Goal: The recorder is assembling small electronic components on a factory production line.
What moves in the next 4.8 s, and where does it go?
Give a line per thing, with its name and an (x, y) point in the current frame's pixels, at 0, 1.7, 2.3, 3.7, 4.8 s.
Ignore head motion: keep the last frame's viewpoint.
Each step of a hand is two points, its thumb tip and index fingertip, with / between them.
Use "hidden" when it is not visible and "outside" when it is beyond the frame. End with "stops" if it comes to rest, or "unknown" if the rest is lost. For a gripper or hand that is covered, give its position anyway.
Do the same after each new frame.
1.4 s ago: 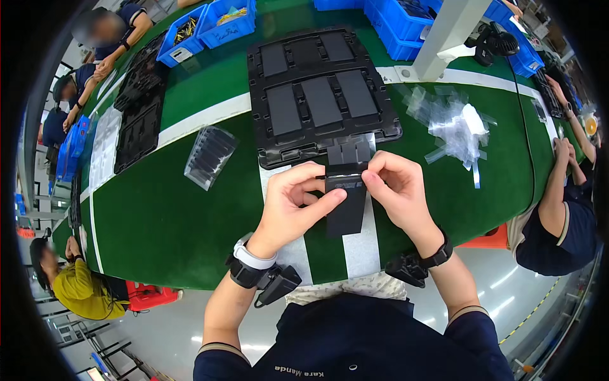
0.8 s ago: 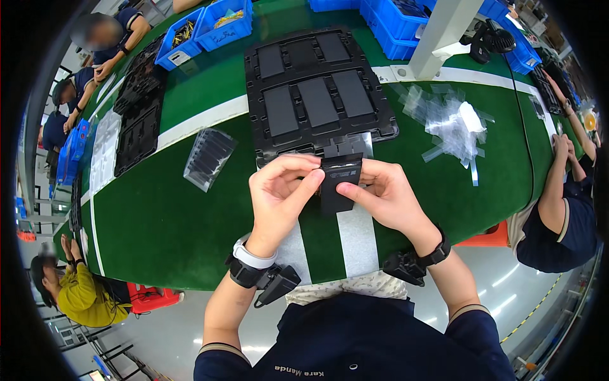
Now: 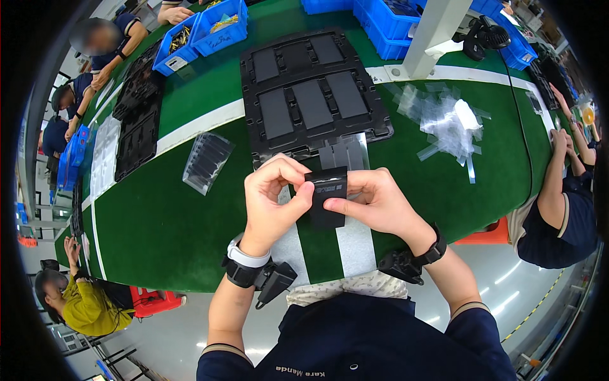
flat black phone battery: (327, 198) (323, 177) (319, 206) (336, 195) (317, 57)
left hand: (309, 186)/(309, 178) (323, 176)/(330, 177) (317, 185)/(321, 207) (328, 193)/(329, 159) (319, 169)/(314, 151)
right hand: (328, 206)/(321, 190) (349, 168)/(343, 166) (341, 193)/(336, 178) (342, 185)/(341, 153) (321, 70)/(333, 52)

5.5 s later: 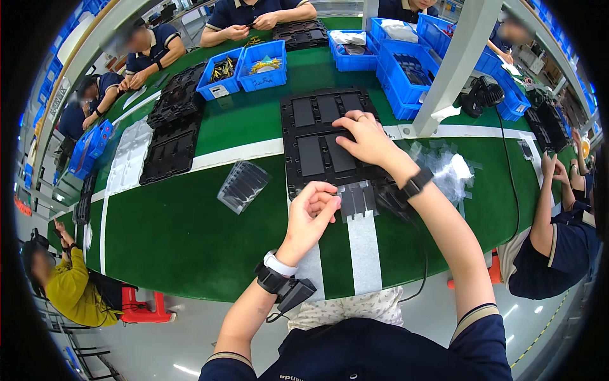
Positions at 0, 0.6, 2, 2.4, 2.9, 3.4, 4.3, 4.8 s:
flat black phone battery: (304, 112) (304, 112) (304, 112) (304, 112) (304, 115) (335, 197) (353, 208) (353, 209)
clear sheet with black adhesive strips: (357, 199) (353, 194) (356, 234) (355, 243) stops
left hand: (338, 200)/(337, 193) (335, 196)/(352, 210) (357, 239)/(360, 220) (352, 247)/(354, 235) (356, 234)/(355, 227) (322, 193)/(329, 184) (341, 205)/(339, 198) (342, 205)/(340, 200)
right hand: (341, 143)/(339, 126) (370, 213)/(367, 208) (442, 182)/(446, 175) (331, 129)/(332, 126) (307, 108)/(312, 102) (354, 230)/(349, 194) (359, 204)/(362, 198) (358, 206)/(362, 198)

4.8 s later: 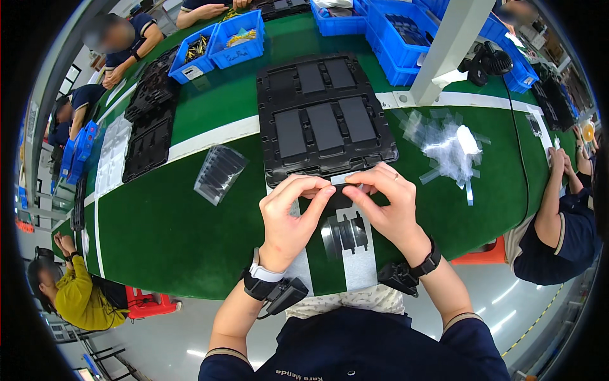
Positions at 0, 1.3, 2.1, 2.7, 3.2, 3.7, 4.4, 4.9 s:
flat black phone battery: (340, 195) (349, 206) (392, 236) (385, 236) (385, 236) (385, 235) (338, 199) (336, 200)
clear sheet with black adhesive strips: (345, 234) (345, 234) (345, 232) (348, 241) (348, 241) (348, 240) (334, 165) (330, 162)
left hand: (327, 189)/(325, 184) (342, 207)/(350, 210) (347, 230)/(346, 218) (349, 242)/(348, 230) (350, 242)/(348, 231) (351, 241)/(349, 229) (336, 200)/(334, 176) (332, 195)/(328, 177)
right hand: (347, 190)/(351, 181) (367, 198)/(357, 170) (389, 254)/(379, 219) (385, 256)/(376, 239) (386, 255)/(377, 237) (386, 253)/(377, 237) (346, 199)/(346, 182) (356, 186)/(353, 178)

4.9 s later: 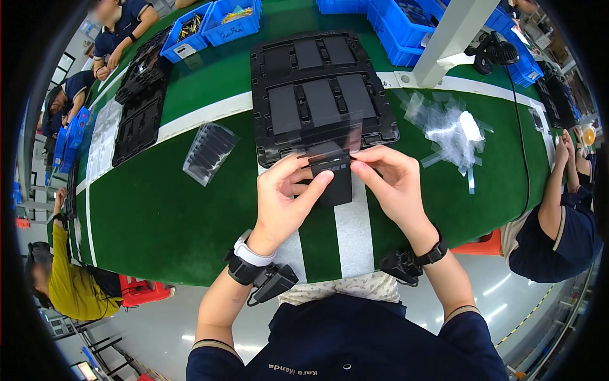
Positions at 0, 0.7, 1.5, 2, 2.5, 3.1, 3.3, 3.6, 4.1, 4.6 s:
flat black phone battery: (332, 181) (337, 194) (339, 184) (333, 200) (320, 190) (337, 178) (333, 181) (332, 184) (334, 185) (327, 189)
clear sheet with black adhesive strips: (326, 141) (334, 137) (348, 148) (333, 147) (345, 144) (327, 132) stops
left hand: (328, 177)/(324, 156) (334, 186)/(334, 163) (324, 180)/(321, 169) (319, 186)/(316, 176) (320, 175)/(319, 169) (335, 179)/(344, 180) (331, 178)/(341, 180) (332, 180)/(342, 182) (338, 185)/(341, 190) (329, 181)/(328, 196)
right hand: (354, 167)/(351, 159) (341, 184)/(335, 176) (338, 186)/(335, 174) (332, 202)/(324, 189) (371, 153)/(369, 163) (353, 173)/(353, 146) (353, 180)/(351, 150) (349, 181)/(342, 148) (359, 169)/(350, 170) (362, 196)/(356, 190)

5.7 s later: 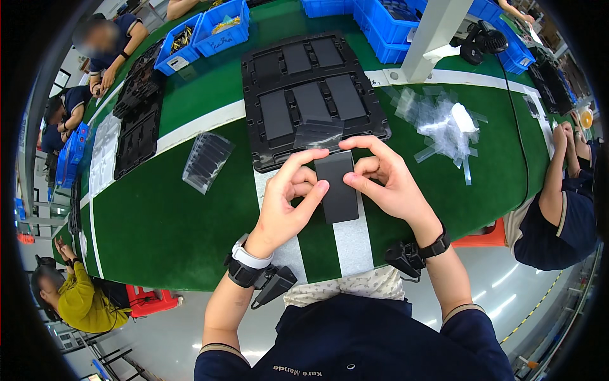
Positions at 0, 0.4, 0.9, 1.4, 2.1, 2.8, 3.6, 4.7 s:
flat black phone battery: (337, 187) (337, 177) (313, 97) (269, 67) stops
clear sheet with black adhesive strips: (319, 133) (319, 133) (319, 133) (319, 133) (320, 134) (321, 129) (319, 134) (306, 132)
left hand: (325, 186)/(323, 150) (324, 176)/(320, 142) (322, 175)/(310, 162) (324, 173)/(314, 158) (324, 180)/(314, 166) (316, 178)/(312, 163) (315, 175)/(309, 159) (303, 154)/(287, 111)
right hand: (347, 179)/(343, 155) (344, 183)/(343, 133) (308, 93)/(314, 75) (279, 97)/(278, 80) (326, 133)/(319, 112) (327, 143)/(324, 121) (315, 136)/(310, 116) (319, 133)/(315, 119)

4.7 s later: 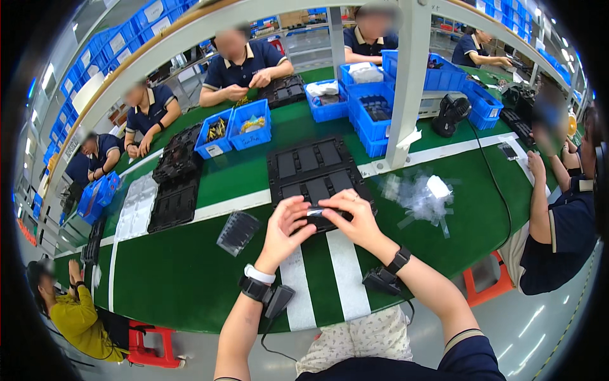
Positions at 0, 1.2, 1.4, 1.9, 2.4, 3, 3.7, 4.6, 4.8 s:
clear sheet with black adhesive strips: (317, 213) (331, 234) (341, 257) (347, 257) stops
left hand: (315, 229)/(303, 198) (321, 242)/(318, 240) (338, 274)/(333, 259) (262, 375)/(270, 369) (268, 364)/(267, 361) (263, 368)/(261, 366) (269, 359)/(267, 357) outside outside
right hand: (326, 213)/(323, 203) (388, 184)/(387, 175) (450, 187)/(446, 175) (439, 239)/(443, 220) (414, 368)/(412, 359) (397, 378)/(398, 372) (413, 346)/(414, 342) (354, 195)/(354, 192) (353, 199)/(353, 196)

